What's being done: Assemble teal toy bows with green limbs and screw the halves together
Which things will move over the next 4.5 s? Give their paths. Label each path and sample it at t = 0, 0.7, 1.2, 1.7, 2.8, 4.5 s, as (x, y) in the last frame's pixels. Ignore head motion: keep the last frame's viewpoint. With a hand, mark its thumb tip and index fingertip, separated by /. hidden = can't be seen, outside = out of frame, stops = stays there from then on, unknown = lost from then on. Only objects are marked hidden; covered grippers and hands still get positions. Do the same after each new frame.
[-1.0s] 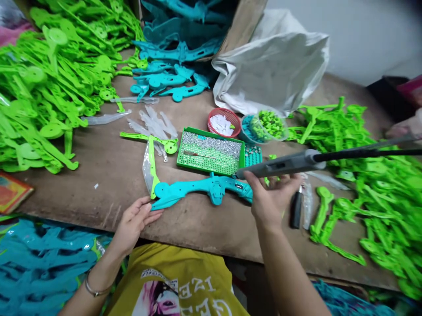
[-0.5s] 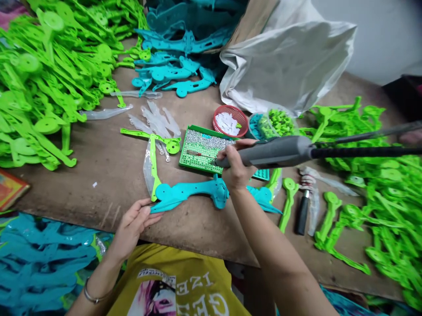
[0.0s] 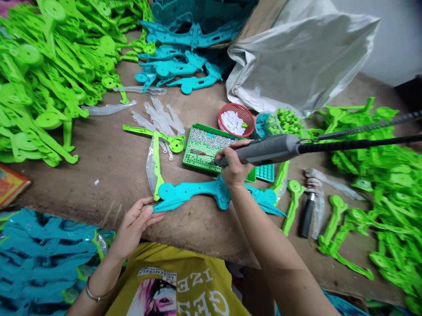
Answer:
grey electric screwdriver: (260, 151) (225, 227) hidden hidden (302, 159) (371, 248)
teal toy bow with green limbs: (219, 190) (186, 197) (204, 191) (210, 198) (204, 199) (202, 200)
left hand: (154, 205)/(156, 200) (151, 209)/(157, 203) (150, 211)/(157, 207) (144, 214)/(146, 208) (216, 220)/(220, 203) (258, 226)/(265, 202)
right hand: (225, 147)/(234, 147) (165, 219)/(171, 216) unknown

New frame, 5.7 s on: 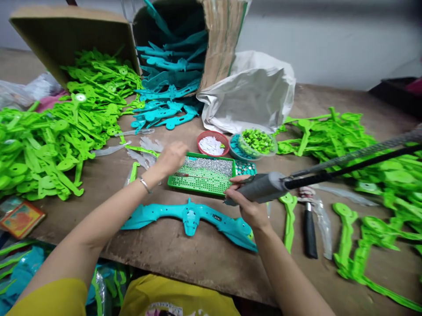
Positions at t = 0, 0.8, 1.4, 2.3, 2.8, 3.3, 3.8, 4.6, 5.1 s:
grey electric screwdriver: (257, 189) (266, 193) (267, 189) (267, 189) (267, 189) (267, 189) (267, 189) (267, 189) (262, 166)
teal toy bow with green limbs: (191, 215) (191, 215) (191, 215) (200, 216) (199, 218) (195, 221) (193, 222) (188, 218) (187, 220)
small teal cover piece: hidden hidden (204, 199) (215, 215) (216, 217) (216, 218) (215, 220) hidden hidden
left hand: (180, 154)/(185, 154) (190, 158)/(194, 160) (205, 201)/(205, 197) (215, 215)/(215, 218) (218, 214)/(220, 217) (215, 214)/(217, 217) (211, 219)/(215, 219) (213, 238)/(220, 226) (218, 247)/(224, 229)
right hand: (227, 189)/(234, 182) (237, 194)/(249, 174) (250, 218)/(275, 200) (224, 232)/(227, 214) (223, 232)/(225, 216) (221, 235)/(224, 214) (221, 235)/(224, 214) (240, 214)/(265, 185) (237, 168)/(243, 155)

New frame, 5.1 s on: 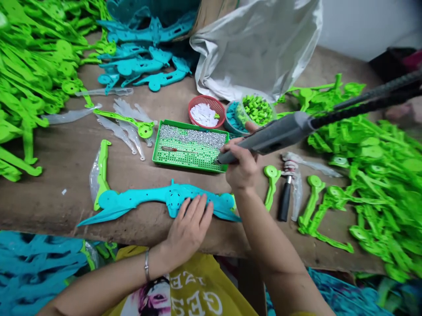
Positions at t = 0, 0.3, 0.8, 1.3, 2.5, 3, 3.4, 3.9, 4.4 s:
grey electric screwdriver: (267, 139) (255, 148) (255, 148) hidden hidden (231, 148) (227, 147) (246, 194) (221, 179)
right hand: (235, 140)/(244, 124) (223, 143)/(231, 141) (223, 143)/(230, 141) unknown

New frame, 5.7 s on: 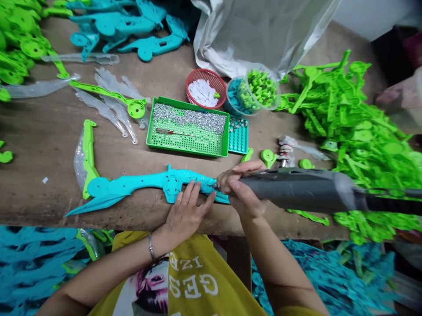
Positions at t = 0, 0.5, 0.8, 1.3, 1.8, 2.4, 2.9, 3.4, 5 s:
grey electric screwdriver: (290, 189) (288, 174) (266, 130) (243, 133) (347, 195) (293, 191) (260, 127) (240, 128) hidden
left hand: (201, 207)/(215, 193) (204, 207)/(215, 194) (204, 206)/(216, 193) (204, 206)/(215, 192) (203, 207)/(216, 193) (203, 207)/(216, 194) (193, 204)/(200, 186) (179, 195)/(164, 165) (188, 195)/(168, 166)
right hand: (232, 182)/(239, 174) (223, 176)/(224, 164) (222, 129)/(227, 125) (207, 133)/(210, 130) (276, 176)/(284, 171) (239, 186)/(247, 183) (215, 128)/(222, 122) (202, 131)/(207, 129) unknown

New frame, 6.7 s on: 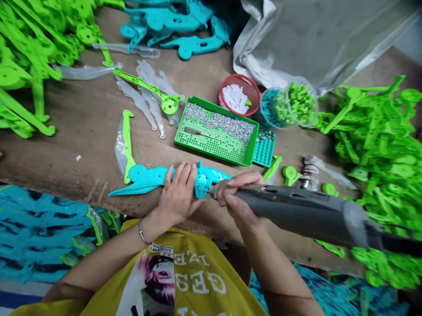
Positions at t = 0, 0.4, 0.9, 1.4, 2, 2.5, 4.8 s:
grey electric screwdriver: (293, 211) (289, 173) (284, 136) (273, 133) (283, 176) (295, 161) (277, 161)
teal toy bow with green limbs: (202, 179) (201, 178) (207, 178) (217, 176) (210, 175) (218, 177) (210, 175)
left hand: (207, 197)/(195, 166) (204, 195)/(195, 166) (193, 191)/(186, 162) (179, 182)/(178, 166) (186, 181)/(183, 165) (184, 181)/(183, 164) (177, 183)/(172, 165)

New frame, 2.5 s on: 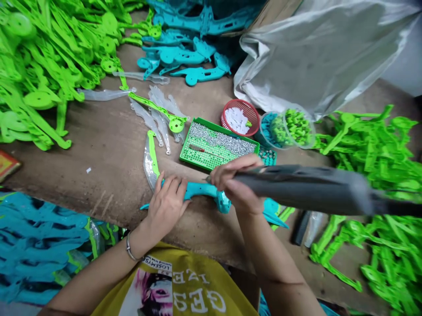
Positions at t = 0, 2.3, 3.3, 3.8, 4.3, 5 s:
grey electric screwdriver: (293, 187) (276, 187) (242, 145) (223, 194) (193, 176) (264, 163)
teal toy bow with green limbs: (221, 194) (214, 192) (212, 196) (206, 198) (212, 196) (217, 199)
left hand: (187, 196)/(187, 179) (181, 199)/(177, 180) (148, 209)/(149, 199) (148, 206)/(153, 206) stops
right hand: (225, 180)/(229, 167) (209, 181)/(214, 169) (205, 145)/(212, 142) (167, 192)/(173, 178) (147, 199)/(162, 188) (222, 164)/(237, 151)

